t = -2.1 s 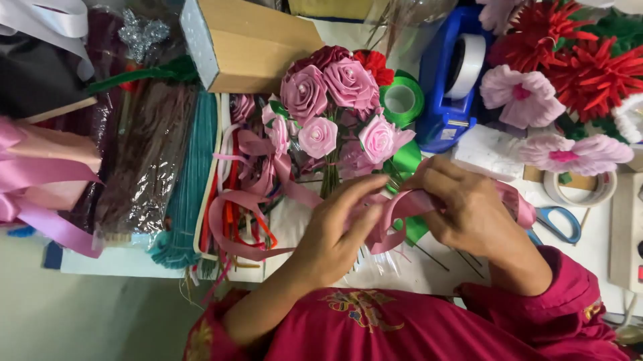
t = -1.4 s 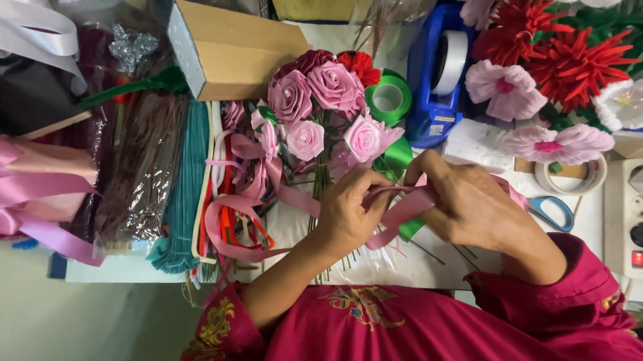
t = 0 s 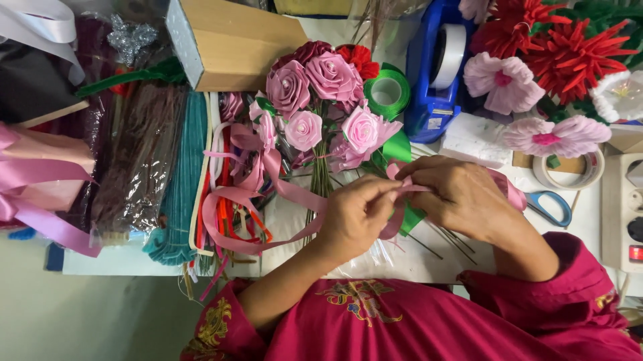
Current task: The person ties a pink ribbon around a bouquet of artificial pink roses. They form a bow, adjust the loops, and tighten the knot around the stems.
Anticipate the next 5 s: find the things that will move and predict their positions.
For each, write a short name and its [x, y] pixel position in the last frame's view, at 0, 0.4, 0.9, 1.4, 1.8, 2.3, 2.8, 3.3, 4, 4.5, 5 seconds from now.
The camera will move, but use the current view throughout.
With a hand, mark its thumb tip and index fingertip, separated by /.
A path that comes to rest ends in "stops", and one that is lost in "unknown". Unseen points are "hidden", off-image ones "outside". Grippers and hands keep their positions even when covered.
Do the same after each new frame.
long pink satin ribbon: [402, 191] [392, 190] [370, 208] [308, 234] [297, 200] [336, 265] [325, 281] [312, 242] [411, 217] [355, 164] [357, 159]
bouquet of pink artificial roses: [321, 116] [321, 116] [321, 116] [321, 116] [321, 116] [321, 120] [312, 109] [258, 75] [306, 125] [328, 117] [334, 114]
left hand: [396, 190]/[407, 184] [373, 194]/[382, 198] [375, 210]/[378, 198] [233, 291]/[242, 240] [197, 260]/[148, 185] [340, 178]/[310, 169] [329, 159]/[320, 163] [302, 126]/[302, 124] [345, 187]/[338, 180] [358, 182]/[336, 154] [334, 160]/[327, 151]
right hand: [413, 196]/[420, 204] [444, 187]/[429, 142] [387, 209]/[402, 213] [382, 212]/[400, 226] [392, 196]/[399, 213] [361, 265]/[388, 270] [357, 285]/[373, 290] [367, 235]/[366, 240] [361, 174]/[363, 178] [356, 152]/[354, 155] [356, 146]/[346, 141]

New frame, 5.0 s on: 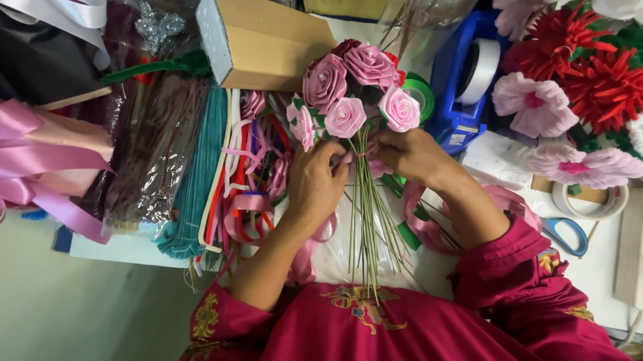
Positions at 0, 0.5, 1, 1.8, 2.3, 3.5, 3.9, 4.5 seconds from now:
long pink satin ribbon: [374, 165] [338, 160] [339, 152] [343, 147] [349, 140] [372, 148] [400, 115] [422, 121]
left hand: [351, 164]/[344, 155] [320, 187]/[320, 167] [252, 171]/[258, 156] [233, 166]/[248, 105] [268, 144]/[290, 73] unknown
right hand: [375, 152]/[364, 146] [381, 147]/[367, 141] [418, 155]/[403, 139] [559, 128]/[529, 78] [605, 103]/[570, 2] [468, 71]/[448, 73] [466, 70]/[461, 68] [449, 102]/[436, 104]

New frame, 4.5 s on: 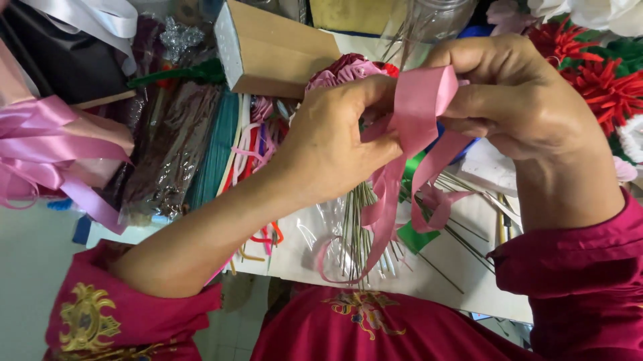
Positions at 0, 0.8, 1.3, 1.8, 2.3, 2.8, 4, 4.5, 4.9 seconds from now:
long pink satin ribbon: [414, 120] [410, 115] [412, 133] [413, 156] [393, 122] [406, 132] [418, 96] [429, 99] [394, 115]
left hand: [408, 134]/[416, 108] [378, 111]/[390, 114] [384, 144]/[418, 125] [410, 154]/[438, 141] [403, 86]/[424, 116] [429, 121]/[452, 96] [383, 63]/[406, 25] [369, 82]/[417, 27] [343, 98]/[401, 47]
right hand: [438, 104]/[426, 105] [467, 98]/[455, 95] [512, 69]/[468, 28] [496, 88]/[447, 44] [475, 135]/[421, 72] [438, 146]/[424, 171] [477, 154]/[453, 156] [480, 156]/[459, 164] [445, 173]/[447, 187]

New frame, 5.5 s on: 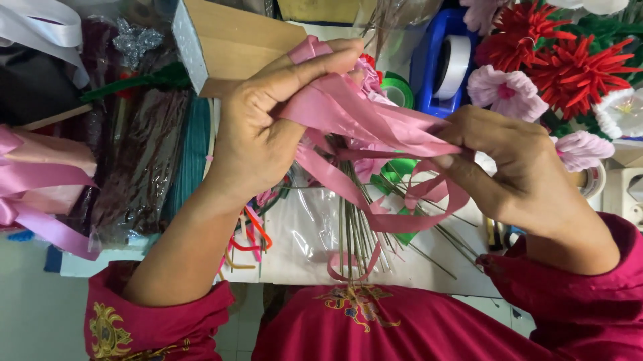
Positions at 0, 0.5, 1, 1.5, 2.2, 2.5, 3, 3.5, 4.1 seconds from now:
long pink satin ribbon: [362, 120] [365, 124] [385, 126] [367, 137] [341, 156] [362, 151] [402, 184] [410, 167] [392, 250]
left hand: [314, 100]/[352, 58] [325, 112]/[354, 84] [337, 104]/[361, 75] [333, 105]/[359, 74] [356, 144]/[371, 127] [380, 131]/[407, 115] [381, 204]/[381, 124] [264, 262]/[289, 245] [351, 285]/[414, 238]
right hand: [438, 156]/[433, 148] [478, 145]/[451, 132] [527, 199]/[498, 200] unknown

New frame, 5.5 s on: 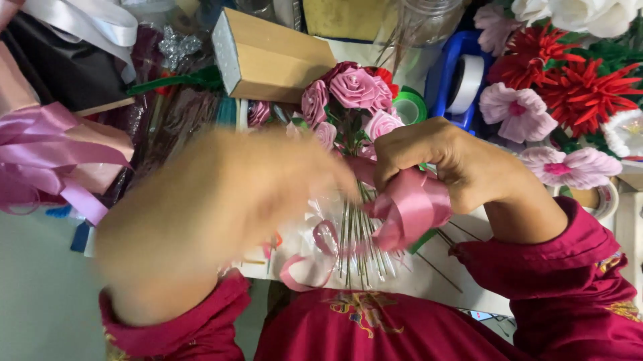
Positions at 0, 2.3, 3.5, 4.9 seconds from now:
long pink satin ribbon: [407, 206] [417, 139] [391, 140] [387, 138]
bouquet of pink artificial roses: [352, 118] [358, 113] [352, 133] [346, 113]
left hand: [318, 208]/[353, 213] [339, 144]/[337, 155] [309, 110]/[317, 114] [365, 145]/[380, 133]
right hand: [399, 195]/[390, 201] outside outside/[633, 227] [419, 118]/[414, 131]

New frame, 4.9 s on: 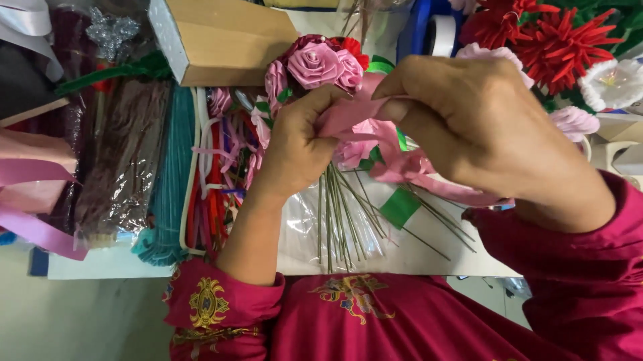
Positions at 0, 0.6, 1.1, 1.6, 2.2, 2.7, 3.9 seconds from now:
long pink satin ribbon: [364, 120] [383, 108] [385, 106] [383, 100] [379, 126] [383, 129] [391, 123]
left hand: [341, 129]/[356, 115] [364, 128]/[362, 129] [371, 128]/[372, 128] [365, 121]/[373, 113] [363, 124]/[374, 118] [371, 132]/[376, 110] [359, 150]/[350, 101]
right hand: [397, 96]/[393, 111] [401, 67]/[398, 98] [426, 30]/[427, 48] unknown

